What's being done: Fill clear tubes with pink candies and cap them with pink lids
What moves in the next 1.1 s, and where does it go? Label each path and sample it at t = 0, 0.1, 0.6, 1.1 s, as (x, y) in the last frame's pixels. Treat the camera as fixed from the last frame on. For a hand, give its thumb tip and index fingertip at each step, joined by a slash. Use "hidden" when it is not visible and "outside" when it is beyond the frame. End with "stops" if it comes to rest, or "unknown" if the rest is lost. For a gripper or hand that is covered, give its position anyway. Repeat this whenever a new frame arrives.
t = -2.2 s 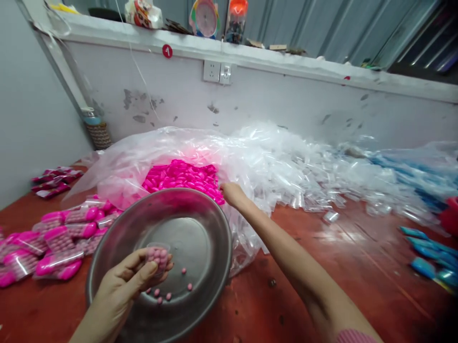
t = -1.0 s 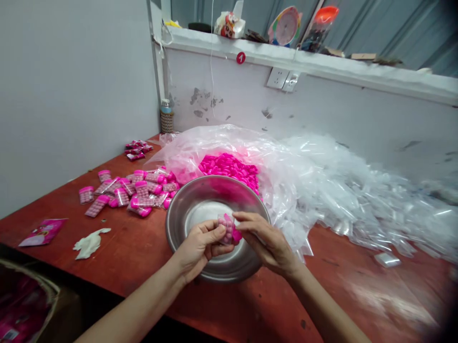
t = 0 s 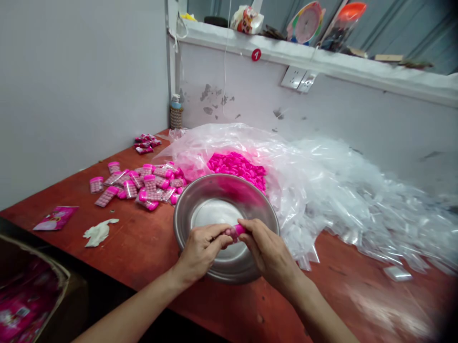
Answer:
clear tube of pink candies: (232, 233) (232, 236) (228, 227) (234, 243)
pink lid: (240, 230) (240, 234) (234, 217) (244, 242)
left hand: (232, 235)/(239, 233) (233, 236)/(240, 234) (229, 221)/(235, 220) (234, 241)/(243, 243)
right hand: (244, 236)/(236, 223) (244, 241)/(236, 226) (264, 242)/(252, 220) (247, 235)/(236, 233)

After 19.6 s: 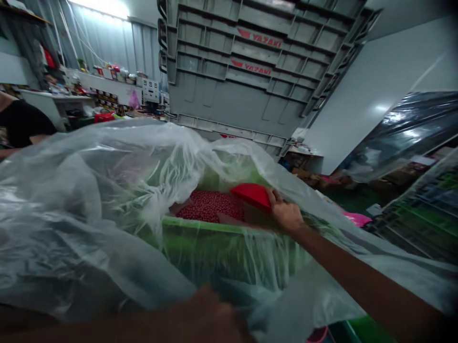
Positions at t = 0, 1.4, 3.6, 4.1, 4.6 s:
red plastic scoop: (253, 195) (232, 204) (296, 229) (282, 313) outside
translucent plastic bin liner: (193, 191) (209, 191) (203, 224) hidden hidden
scoopful of pink candies: hidden hidden (281, 215) (266, 299) outside
left hand: outside (191, 190)/(186, 192) (204, 276)/(228, 268) unknown
right hand: (275, 206)/(269, 190) (242, 198)/(243, 196) (337, 274)/(323, 248) unknown

